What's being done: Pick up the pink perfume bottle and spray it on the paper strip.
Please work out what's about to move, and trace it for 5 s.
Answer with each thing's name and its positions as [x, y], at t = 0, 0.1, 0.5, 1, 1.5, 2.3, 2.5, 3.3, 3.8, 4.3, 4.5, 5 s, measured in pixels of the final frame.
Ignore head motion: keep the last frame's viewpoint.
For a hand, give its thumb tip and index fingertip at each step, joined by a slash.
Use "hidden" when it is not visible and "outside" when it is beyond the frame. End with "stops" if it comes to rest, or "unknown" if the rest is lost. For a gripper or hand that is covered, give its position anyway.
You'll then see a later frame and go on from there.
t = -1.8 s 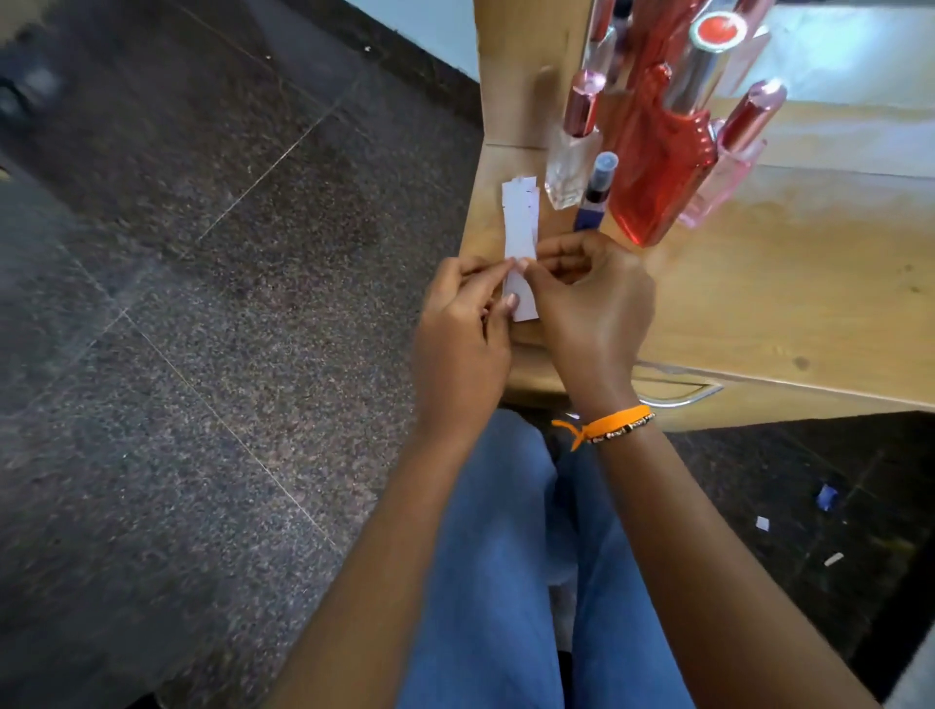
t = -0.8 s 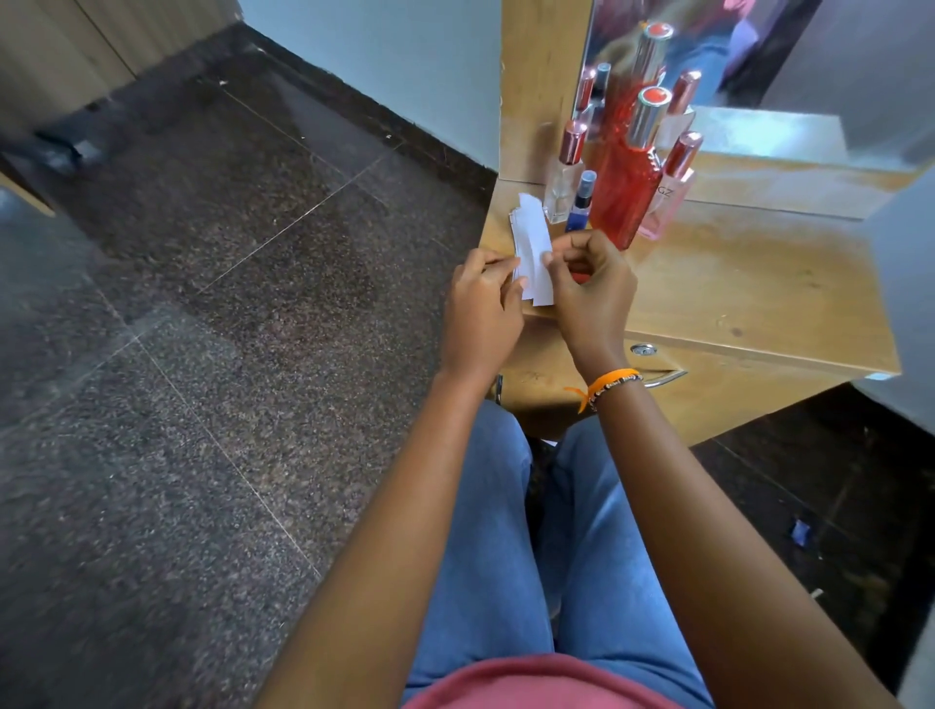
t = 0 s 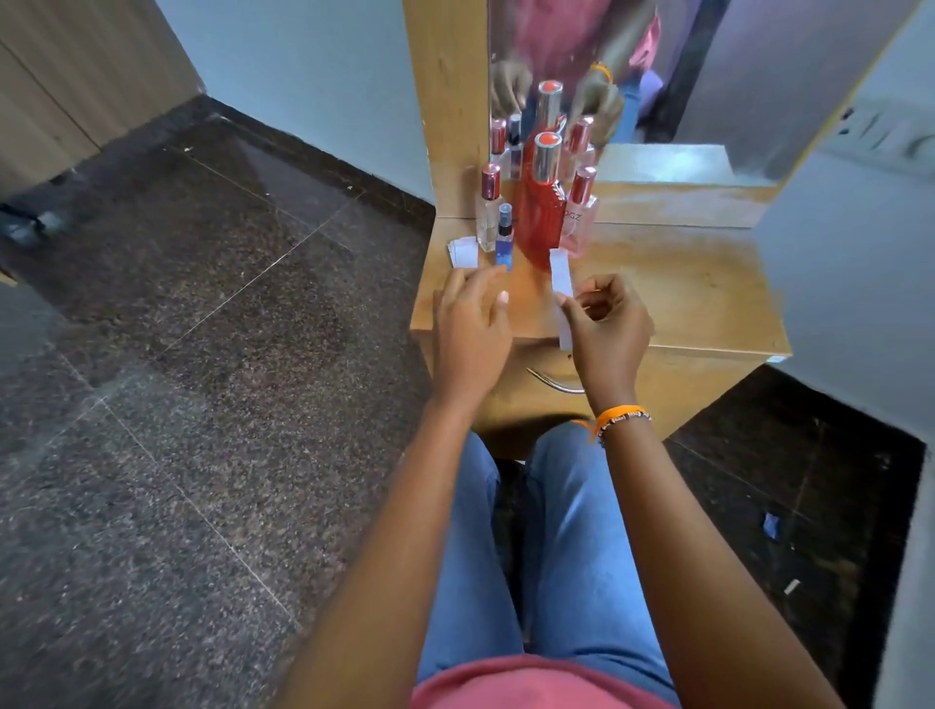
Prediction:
pink perfume bottle: [579, 221] [579, 221] [579, 221] [579, 221] [600, 257] [590, 322] [586, 320] [620, 290] [651, 286] [651, 282] [658, 295] [666, 303]
metallic pink perfume cap: [583, 184] [583, 184] [583, 184] [583, 184] [617, 202] [676, 243] hidden hidden hidden hidden hidden hidden
white paper strip: [562, 295] [584, 299] [603, 296] [600, 272] [600, 272] [600, 272] [600, 272] [598, 281] [597, 284] [603, 295] [601, 299] [615, 285]
left hand: [500, 295]/[502, 266] [525, 305]/[530, 278] [547, 311]/[553, 282] [575, 319]/[581, 288] [581, 260]/[575, 228] [597, 305]/[600, 287] [592, 305]/[593, 287] [616, 274]/[621, 252] [583, 300]/[576, 265] [574, 298]/[585, 286] [583, 305]/[588, 277] [594, 301]/[597, 279]
right hand: [558, 295]/[578, 293] [574, 299]/[595, 296] [585, 294]/[603, 289] [572, 233]/[580, 210] [598, 258]/[598, 235] [679, 223]/[700, 188] [690, 284]/[696, 241] [605, 316]/[630, 260] [634, 304]/[656, 258] [635, 300]/[657, 253] [645, 304]/[650, 264] [628, 287]/[649, 254]

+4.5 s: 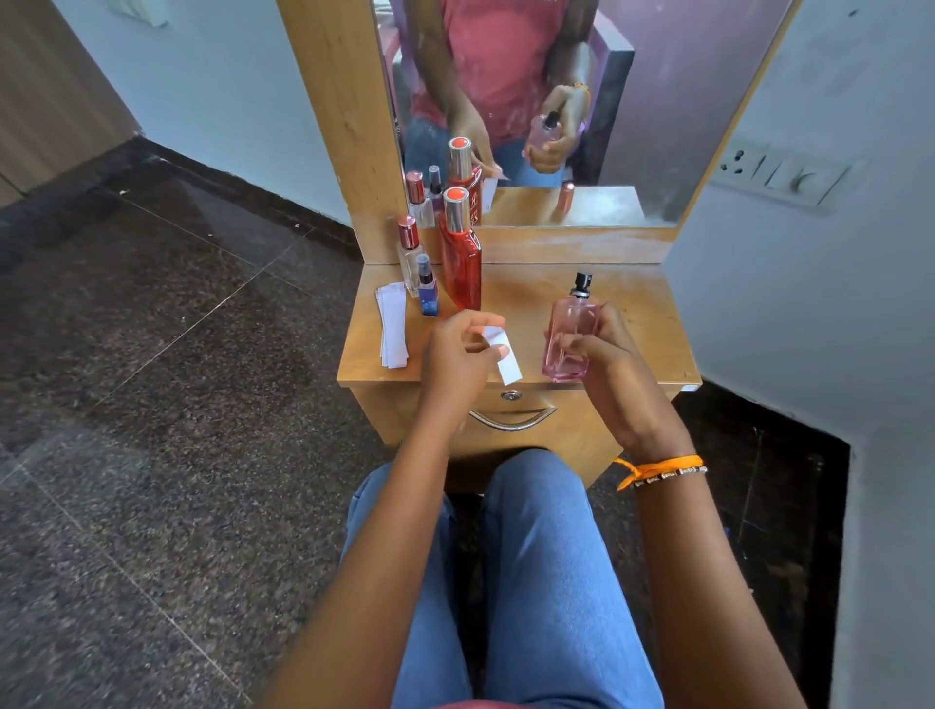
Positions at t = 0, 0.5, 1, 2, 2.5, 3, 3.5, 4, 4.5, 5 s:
pink perfume bottle: [570, 336] [572, 347] [570, 344] [549, 352] [561, 342] [570, 339] [577, 328] [545, 345] [539, 355] [539, 356]
metallic pink perfume cap: hidden hidden hidden hidden hidden hidden hidden [587, 341] [576, 276] [552, 307]
white paper strip: [501, 352] [505, 340] [493, 355] [510, 381] [509, 371] [519, 346] [514, 335] stops
left hand: [505, 347]/[507, 320] [512, 345]/[513, 324] [499, 345]/[509, 311] [518, 352]/[515, 318] [511, 344]/[515, 326] [514, 337]/[516, 306] [518, 325]/[520, 301] [546, 341]/[556, 330] [537, 347]/[541, 330] [535, 347]/[538, 324]
right hand: [560, 345]/[558, 309] [536, 333]/[553, 301] [547, 347]/[567, 290] [547, 364]/[530, 309] [556, 361]/[546, 293] [565, 360]/[558, 294] [557, 328]/[574, 282] [596, 319]/[582, 291] [570, 293]/[570, 251] [522, 313]/[558, 303]

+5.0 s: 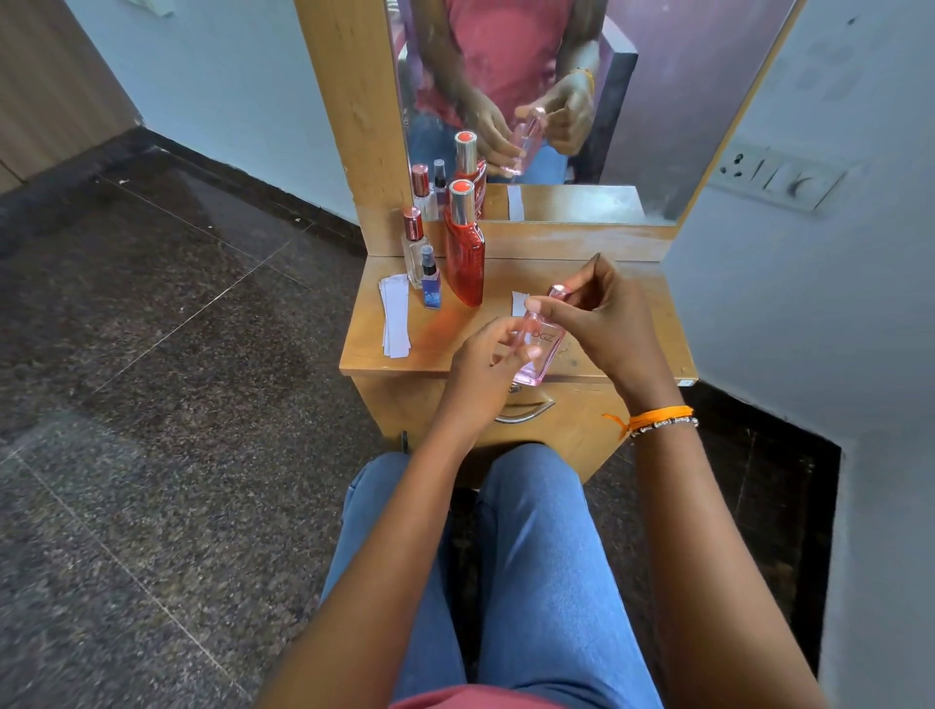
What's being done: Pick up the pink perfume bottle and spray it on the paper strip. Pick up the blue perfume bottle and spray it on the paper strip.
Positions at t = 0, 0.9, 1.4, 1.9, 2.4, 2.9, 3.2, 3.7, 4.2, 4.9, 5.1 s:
pink perfume bottle: [539, 348] [525, 272] [518, 277] stops
metallic pink perfume cap: [554, 298] [533, 235] [527, 242] stops
white paper strip: hidden hidden hidden hidden [392, 314] [395, 306] [396, 304] [400, 305] [423, 310] stops
left hand: [536, 339]/[539, 316] [494, 333]/[501, 321] [477, 331]/[491, 319] [382, 366]/[388, 320] [384, 357]/[387, 318] [385, 362]/[385, 320] [380, 360]/[383, 314] [391, 332]/[390, 307] [386, 334]/[381, 303] [398, 317]/[395, 307] [395, 317]/[395, 311]
right hand: [524, 304]/[559, 295] [529, 268]/[523, 248] [534, 280]/[545, 267] [409, 325]/[407, 319] [403, 320]/[407, 316] [412, 314]/[409, 313] [414, 317]/[409, 312] [413, 316]/[410, 312] [440, 318]/[437, 314] stops

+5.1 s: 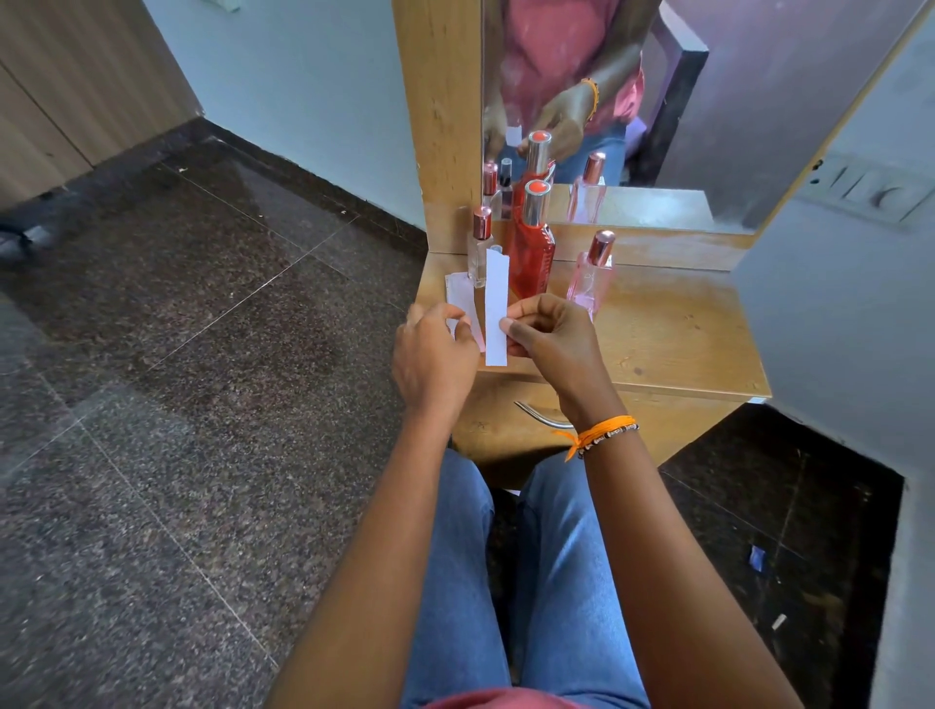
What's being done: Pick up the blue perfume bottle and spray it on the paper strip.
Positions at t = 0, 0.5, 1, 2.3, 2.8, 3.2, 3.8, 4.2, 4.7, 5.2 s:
small blue perfume bottle: [494, 283] [494, 283] [494, 283] [494, 300] [513, 317] [527, 348] [495, 333] [559, 332] [663, 337] [683, 330]
small clear plastic cap: [496, 254] [496, 254] [496, 254] [503, 263] [543, 278] [565, 279] [529, 334] stops
white paper strip: [497, 307] [584, 350] [632, 345] [633, 349] stops
left hand: [460, 315]/[458, 309] [545, 346]/[556, 336] [579, 360]/[597, 353] [467, 324]/[480, 274] [537, 293]/[558, 291] [534, 308]/[554, 332] [495, 309]/[510, 303] [562, 311]/[567, 293] [618, 336]/[631, 298] [634, 336]/[623, 315]
right hand: [505, 321]/[505, 320] [592, 371]/[594, 366] [640, 349]/[640, 349] [503, 289]/[504, 255] [529, 284]/[536, 291] [566, 268]/[551, 270] [536, 337]/[531, 334] [570, 346]/[557, 304] [660, 354]/[659, 327] [679, 338]/[677, 322]

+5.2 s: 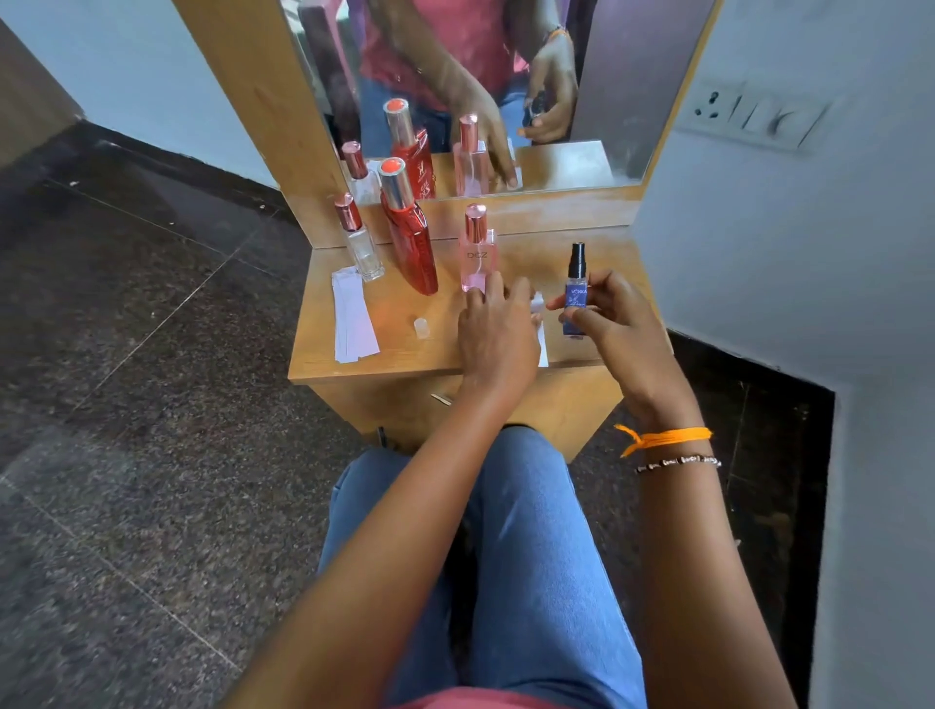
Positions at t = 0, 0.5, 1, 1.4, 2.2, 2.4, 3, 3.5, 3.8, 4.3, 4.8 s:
small blue perfume bottle: [576, 298] [570, 309] [557, 315] [530, 325] [540, 328] [540, 330] [555, 330] [580, 301] [561, 268] [570, 289] [511, 336]
small clear plastic cap: [421, 327] [421, 327] [421, 327] [421, 327] [421, 327] [421, 327] [421, 327] [421, 327] [428, 320] [442, 307] [458, 291]
white paper strip: [539, 327] [540, 328] [508, 340] [491, 333] [504, 360] [505, 360] [501, 354] [515, 338] [517, 297] stops
left hand: [533, 310]/[520, 290] [529, 312]/[533, 281] [504, 323]/[502, 315] [490, 329]/[488, 302] [508, 340]/[506, 310] [510, 340]/[509, 310] [504, 330]/[501, 297] [505, 318]/[506, 291] [479, 320]/[484, 298] [439, 328]/[428, 291] [462, 286]/[466, 283]
right hand: [569, 309]/[565, 292] [569, 305]/[557, 287] [537, 307]/[536, 287] [508, 339]/[490, 277] [522, 336]/[508, 305] [524, 337]/[510, 308] [539, 329]/[541, 280] [534, 299]/[554, 277] [531, 281]/[546, 259] [542, 289]/[554, 270] [486, 340]/[500, 286]

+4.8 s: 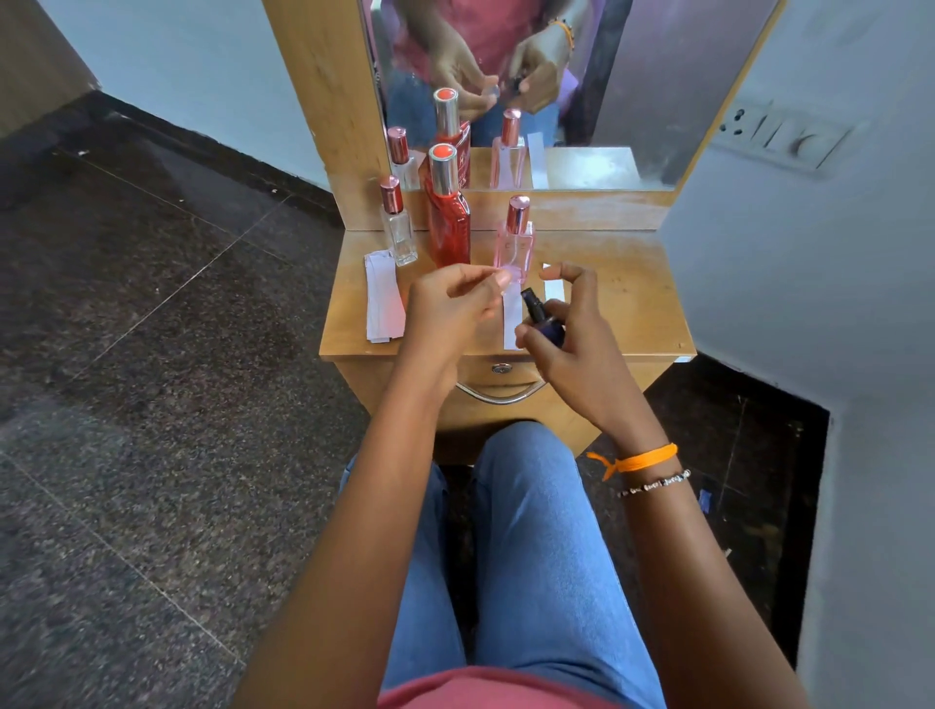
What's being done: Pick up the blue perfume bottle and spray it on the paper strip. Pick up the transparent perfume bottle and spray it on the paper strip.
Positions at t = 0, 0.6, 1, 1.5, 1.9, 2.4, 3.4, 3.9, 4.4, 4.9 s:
small blue perfume bottle: [548, 326] [572, 324] [612, 309] [563, 251] [558, 256] stops
small clear plastic cap: [501, 278] [562, 303] [620, 261] [575, 218] [567, 221] stops
white paper strip: [554, 289] [554, 289] [554, 289] [557, 309] stops
white paper strip: hidden hidden hidden hidden hidden hidden [376, 299] [378, 302] [385, 296] [413, 301]
left hand: [503, 274]/[507, 272] [512, 280]/[523, 290] [524, 309]/[542, 304] [551, 331]/[555, 302] [554, 336]/[552, 306] [539, 331]/[541, 306] [380, 335]/[376, 292] [381, 334]/[366, 290] [381, 332]/[379, 300] [382, 333]/[374, 302]
right hand: [523, 328]/[541, 276] [554, 328]/[554, 298] [608, 301]/[618, 249] [564, 264]/[569, 216] [559, 264]/[563, 216] [575, 269]/[594, 225] [394, 295]/[398, 286] [390, 306]/[394, 297] [400, 301]/[400, 297] [431, 311]/[433, 308]

